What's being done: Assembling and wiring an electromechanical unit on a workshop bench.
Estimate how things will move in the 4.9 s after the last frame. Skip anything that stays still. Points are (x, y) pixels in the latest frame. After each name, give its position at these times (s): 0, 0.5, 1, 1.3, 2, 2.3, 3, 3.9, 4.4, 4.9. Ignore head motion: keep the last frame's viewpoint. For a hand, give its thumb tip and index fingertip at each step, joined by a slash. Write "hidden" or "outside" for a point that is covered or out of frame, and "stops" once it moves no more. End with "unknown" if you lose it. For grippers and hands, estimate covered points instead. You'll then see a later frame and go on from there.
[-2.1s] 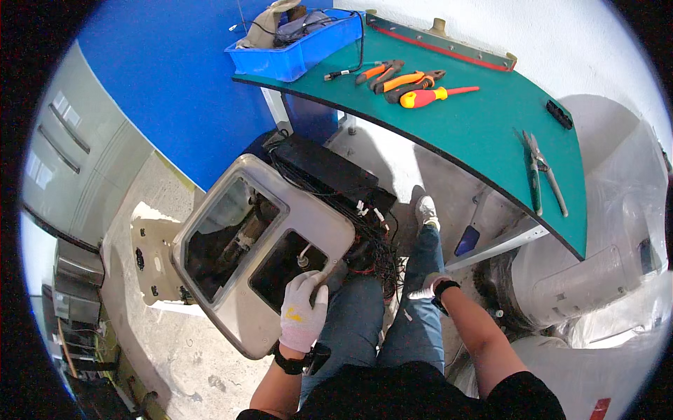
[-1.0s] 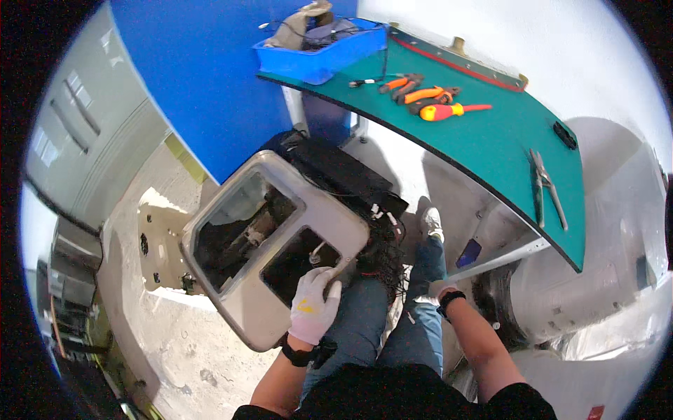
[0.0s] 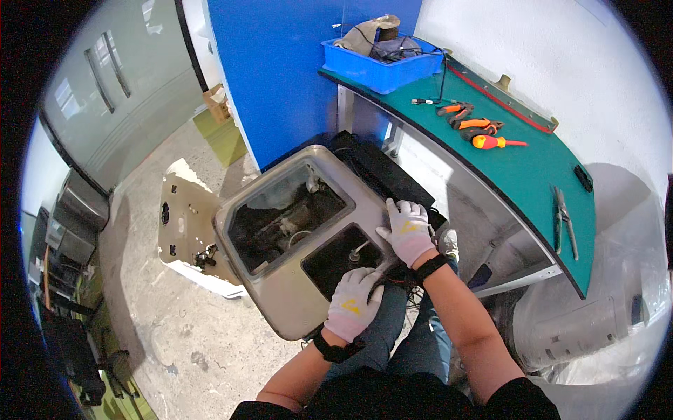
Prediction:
black cable with white-labelled angled connector: hidden hidden (421, 216) (434, 235) (435, 301) (439, 332) (424, 349) (443, 379) (432, 395) (435, 356)
left hand: (381, 288)/(378, 273) (379, 288)/(377, 273) (378, 288)/(375, 273) (378, 287)/(375, 273) (372, 284)/(371, 270) (371, 282)/(371, 269) (368, 277)/(367, 265) (423, 402)/(423, 392) (433, 406)/(428, 402) (433, 363)/(426, 374)
right hand: (380, 229)/(390, 202) (382, 227)/(400, 199) (420, 204)/(431, 205) (439, 236)/(441, 241) (440, 298)/(437, 302) (451, 314)/(446, 321) (426, 352)/(423, 352) (449, 370)/(439, 375) (442, 364)/(441, 357) (439, 367)/(443, 358)

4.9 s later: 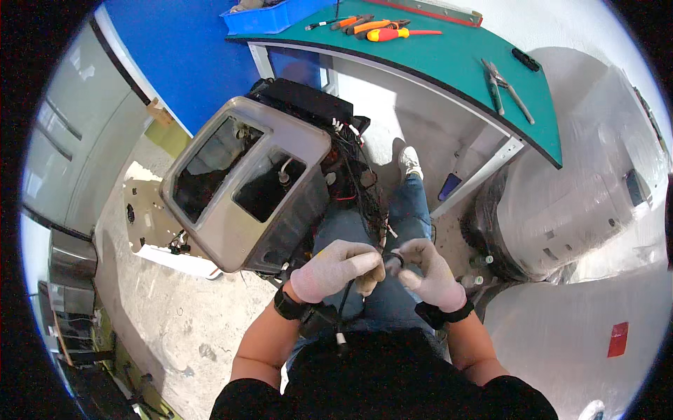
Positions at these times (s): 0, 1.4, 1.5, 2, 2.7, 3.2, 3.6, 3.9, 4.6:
black cable with white-labelled angled connector: (385, 255) (366, 242) (363, 242) (359, 245) (350, 251) (346, 274) (345, 278) (346, 279) (364, 291)
left hand: (377, 259)/(377, 278) (328, 213)/(340, 211) (324, 213)/(335, 211) (316, 213)/(326, 204) (311, 216)/(332, 219) (311, 221)/(336, 226) (313, 223)/(337, 234) (314, 225)/(336, 240) (346, 239)/(352, 267)
right hand: (399, 271)/(402, 261) (379, 274)/(378, 270) (378, 276)/(376, 272) (376, 280)/(377, 275) (376, 284)/(377, 276) (374, 286)/(372, 279) (373, 288)/(372, 280) (373, 289)/(372, 281) (384, 291)/(374, 275)

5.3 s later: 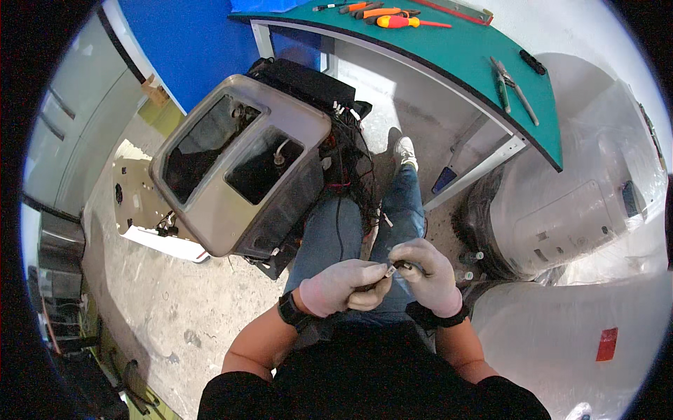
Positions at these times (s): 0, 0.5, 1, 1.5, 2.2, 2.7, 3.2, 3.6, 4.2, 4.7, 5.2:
black cable with white-labelled angled connector: (385, 276) (389, 274) (386, 285) (380, 298) (386, 270) (397, 254) (408, 251) (398, 240) (384, 241) (399, 236) (418, 229)
left hand: (386, 264)/(378, 293) (387, 276)/(383, 296) (373, 288)/(371, 303) (362, 300)/(361, 315) (369, 275)/(372, 280) (387, 257)/(384, 254) (395, 255)/(391, 258) (384, 248)/(391, 241) (369, 253)/(381, 241) (385, 252)/(384, 253) (401, 245)/(406, 256)
right hand: (393, 273)/(393, 252) (398, 272)/(397, 258) (398, 282)/(403, 268) (388, 303)/(397, 287) (394, 283)/(398, 275) (402, 267)/(407, 256) (412, 259)/(419, 232) (400, 259)/(425, 196) (382, 245)/(379, 224) (407, 230)/(394, 232) (448, 213)/(406, 216)

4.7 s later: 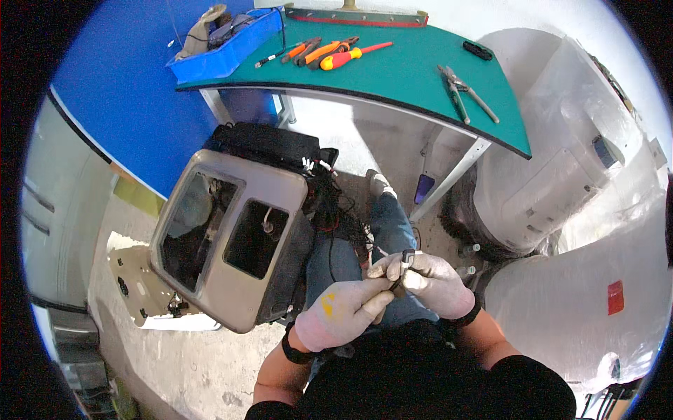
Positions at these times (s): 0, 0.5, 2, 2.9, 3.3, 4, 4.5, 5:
black cable with white-labelled angled connector: (397, 281) (412, 272) (387, 275) (392, 276) (397, 263) (437, 263) (412, 272) (373, 270)
left hand: (389, 298)/(388, 296) (401, 289)/(407, 294) (379, 292)/(378, 276) (386, 288)/(383, 276) (387, 266)/(396, 271) (439, 293)/(435, 275) (407, 284)/(403, 275) (369, 295)/(367, 286)
right hand: (402, 278)/(392, 281) (434, 255)/(399, 265) (391, 288)/(383, 263) (394, 289)/(389, 263) (403, 277)/(408, 224) (448, 235)/(430, 256) (412, 275)/(403, 256) (370, 250)/(371, 253)

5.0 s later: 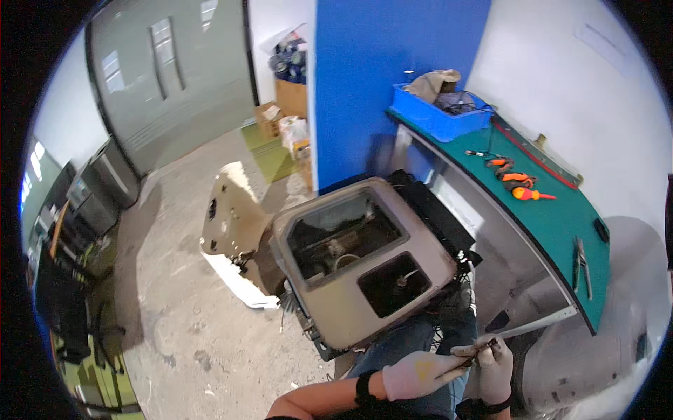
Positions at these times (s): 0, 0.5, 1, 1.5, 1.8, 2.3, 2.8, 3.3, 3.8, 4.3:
black cable with white-labelled angled connector: (471, 359) (438, 366) (452, 365) (519, 330) (525, 338) (533, 339) (542, 344) (503, 337) (498, 336) (492, 334)
left hand: (462, 374)/(459, 368) (437, 388)/(433, 385) (444, 381)/(436, 378) (507, 349)/(498, 364) (506, 360)/(500, 370) (489, 374)/(510, 365) (504, 352)/(514, 326) (501, 345)/(507, 344) (501, 346)/(510, 348) (500, 341)/(513, 338)
right hand: (479, 344)/(473, 347) (449, 364)/(442, 359) (460, 353)/(450, 346) (546, 326)/(509, 314) (538, 338)/(519, 336) (548, 344)/(535, 344) (553, 347)/(531, 349) (504, 353)/(501, 337) (491, 359)/(494, 345) (491, 350)/(496, 342)

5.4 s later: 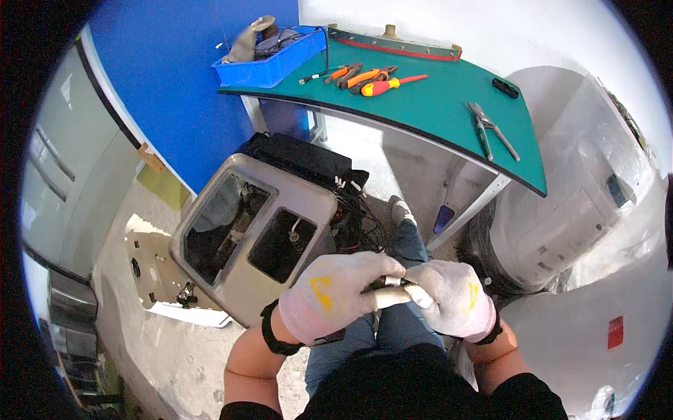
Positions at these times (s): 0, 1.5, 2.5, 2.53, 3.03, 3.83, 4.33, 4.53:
black cable with white-labelled angled connector: (390, 281) (407, 281) (395, 295) (393, 294) (394, 300) (409, 271) (368, 309) (347, 322)
left hand: (404, 295)/(398, 271) (393, 265)/(396, 279) (396, 292)/(390, 287) (395, 287)/(389, 285) (387, 301)/(396, 281) (412, 275)/(411, 257) (265, 265)/(293, 290) (215, 305)/(262, 324)
right hand: (407, 290)/(407, 279) (423, 289)/(414, 286) (395, 306)/(391, 305) (394, 305)/(392, 302) (397, 311)/(397, 303) (419, 281)/(413, 277) (405, 322)/(399, 315) (397, 323)/(389, 315)

